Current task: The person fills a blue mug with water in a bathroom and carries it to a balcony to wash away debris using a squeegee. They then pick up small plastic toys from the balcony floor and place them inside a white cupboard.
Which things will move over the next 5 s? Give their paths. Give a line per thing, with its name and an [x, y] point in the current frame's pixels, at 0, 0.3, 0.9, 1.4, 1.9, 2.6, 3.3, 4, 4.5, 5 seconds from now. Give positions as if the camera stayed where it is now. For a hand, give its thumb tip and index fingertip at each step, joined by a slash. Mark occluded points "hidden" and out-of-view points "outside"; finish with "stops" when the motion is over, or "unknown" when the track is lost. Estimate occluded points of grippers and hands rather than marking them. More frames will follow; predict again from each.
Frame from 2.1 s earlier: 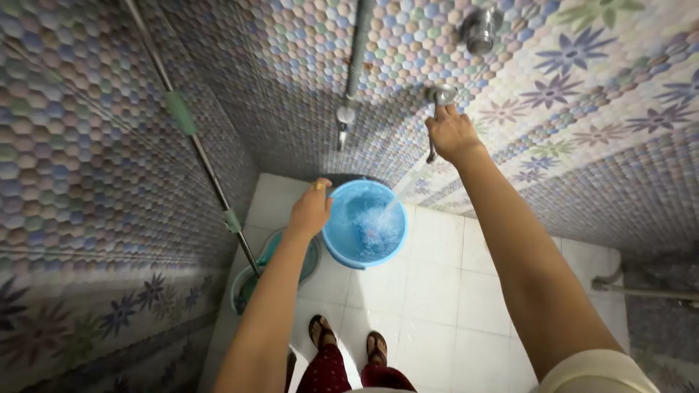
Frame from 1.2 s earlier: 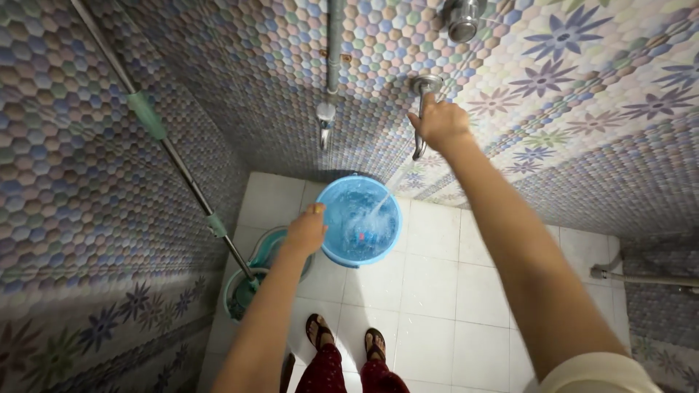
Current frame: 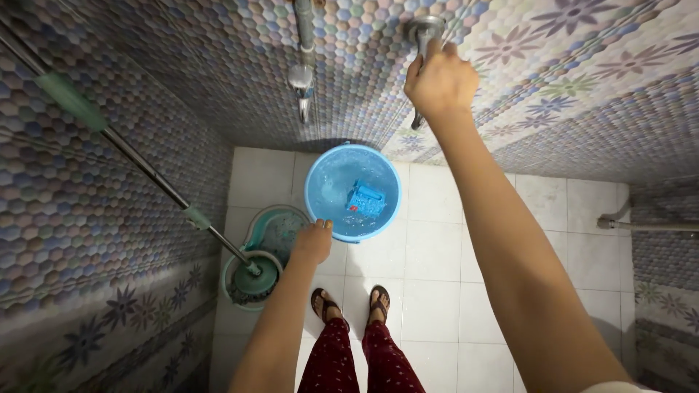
chrome tap handle: [433, 74] outside outside outside outside outside outside hidden hidden hidden
blue plastic mug: [366, 200] [366, 200] [366, 200] [371, 219] [354, 222] [421, 230] outside outside outside hidden
left hand: [323, 238]/[326, 225] [318, 269]/[314, 265] [330, 258]/[332, 243] [337, 256]/[336, 253] [337, 277]/[332, 259] [375, 297]/[365, 271] outside/[668, 306] outside outside unknown
right hand: [420, 62]/[435, 57] [402, 159]/[418, 152] [376, 181]/[385, 164] [381, 207]/[388, 210] [372, 230]/[373, 209] [455, 249]/[453, 212] outside unknown

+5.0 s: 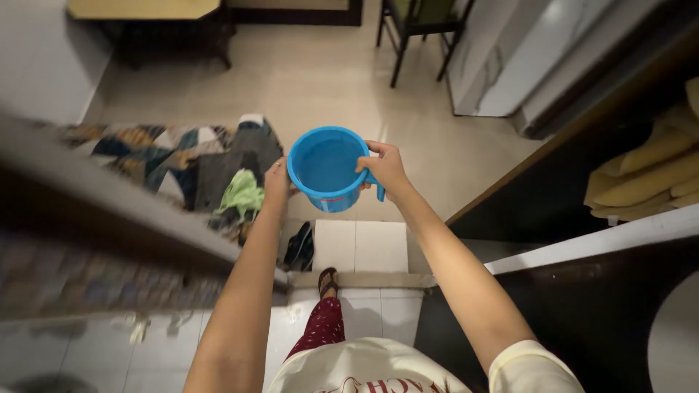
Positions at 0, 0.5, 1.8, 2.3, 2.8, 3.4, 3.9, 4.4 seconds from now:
blue plastic mug: [330, 168] [346, 61] outside outside outside outside outside outside
left hand: [286, 158]/[298, 163] [323, 42]/[316, 57] outside outside outside outside outside outside
right hand: [359, 167]/[351, 147] [369, 54]/[369, 45] outside outside outside outside outside outside

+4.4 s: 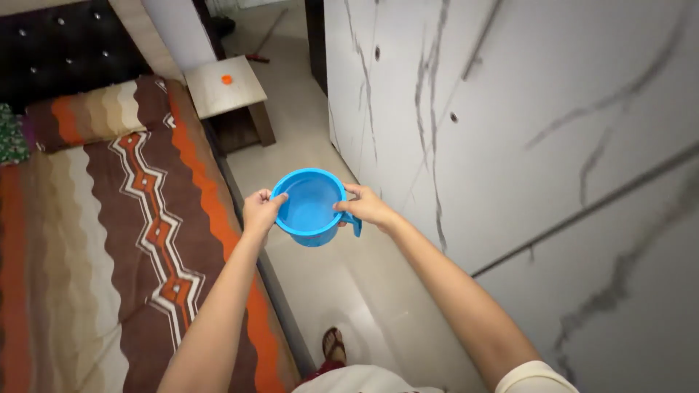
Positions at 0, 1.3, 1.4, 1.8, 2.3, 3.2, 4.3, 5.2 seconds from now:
blue plastic mug: [310, 206] [251, 31] [251, 26] [259, 5] outside outside outside [279, 28]
left hand: [285, 194]/[278, 203] [235, 27]/[230, 29] [237, 23]/[230, 24] [246, 3]/[241, 3] outside outside outside/[233, 2] [251, 43]/[250, 44]
right hand: [335, 205]/[329, 187] [266, 29]/[265, 28] [265, 24]/[267, 23] [271, 2]/[270, 4] outside outside outside [282, 24]/[284, 26]

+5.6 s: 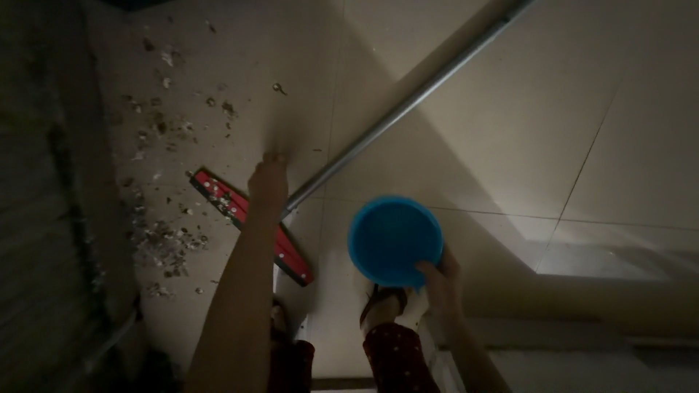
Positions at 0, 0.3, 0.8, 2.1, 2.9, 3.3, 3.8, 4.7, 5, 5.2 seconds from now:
blue plastic mug: [395, 242] [396, 232] [426, 227] [426, 59] [409, 66] [392, 52] outside outside outside outside
small red plastic toy: [272, 162] [264, 153] [247, 135] hidden hidden hidden hidden hidden hidden hidden
left hand: [279, 170]/[280, 164] [281, 173]/[280, 170] [253, 130]/[244, 125] outside outside outside [135, 5]/[126, 12] outside outside outside
right hand: [422, 266]/[426, 236] [420, 257]/[424, 230] [454, 276]/[458, 237] [461, 78]/[464, 56] [445, 89]/[446, 74] [437, 84]/[452, 43] outside outside outside outside

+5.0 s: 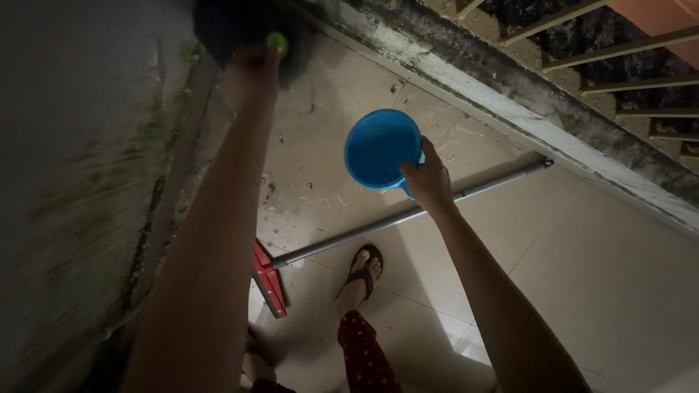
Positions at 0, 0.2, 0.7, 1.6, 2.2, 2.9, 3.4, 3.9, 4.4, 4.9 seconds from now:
blue plastic mug: [383, 150] [386, 150] [360, 173] [303, 254] [275, 303] [271, 265] [269, 258] [251, 307] [212, 338] [299, 312]
black plastic jerrycan: [246, 31] [240, 33] [249, 45] stops
small green plastic toy: [276, 44] [269, 33] [248, 184] [279, 311] [294, 372] [290, 367] [287, 363] [287, 376] [287, 391] hidden
left hand: [273, 52]/[265, 51] [265, 45]/[259, 41] [252, 189]/[251, 182] [284, 317]/[285, 313] [301, 368]/[295, 368] [278, 354]/[273, 348] [298, 364]/[295, 359] [288, 376]/[284, 370] [296, 391]/[295, 388] [311, 384]/[309, 381]
right hand: [402, 164]/[422, 134] [407, 165]/[423, 137] [383, 183]/[394, 151] [309, 251]/[315, 223] [291, 298]/[279, 269] [289, 272]/[259, 237] [288, 266]/[256, 231] [246, 320]/[232, 298] [244, 338]/[207, 315] [268, 306]/[278, 291]

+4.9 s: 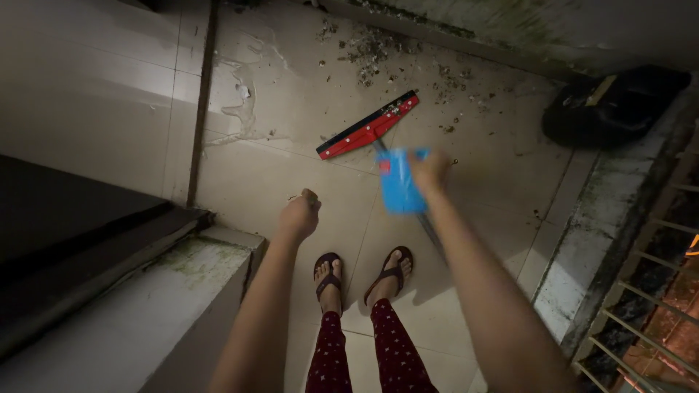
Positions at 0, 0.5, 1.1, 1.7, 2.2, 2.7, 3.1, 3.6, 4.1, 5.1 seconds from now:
blue plastic mug: [403, 180] [409, 129] [388, 224] [398, 243] [405, 220] [368, 226] [380, 241] [384, 269] [345, 262] [334, 269]
red squeegee with grey handle: [369, 127] [369, 127] [369, 127] [369, 127] [369, 127] [360, 126] [396, 138] [477, 189] [434, 108] [482, 147]
left hand: [318, 203]/[312, 199] [323, 191]/[325, 190] [385, 225]/[380, 209] [392, 244]/[386, 238] [407, 220]/[400, 214] [367, 223]/[364, 219] [378, 243]/[374, 238] [381, 270]/[378, 264] [341, 265]/[338, 260] [337, 254]/[329, 252]
right hand: [408, 151]/[423, 158] [426, 101]/[446, 99] [392, 219]/[404, 201] [433, 255]/[438, 253] [436, 257]/[443, 250] [422, 264]/[427, 255] [449, 273]/[451, 276] [501, 334]/[503, 310] [470, 246]/[472, 225] outside/[558, 354]

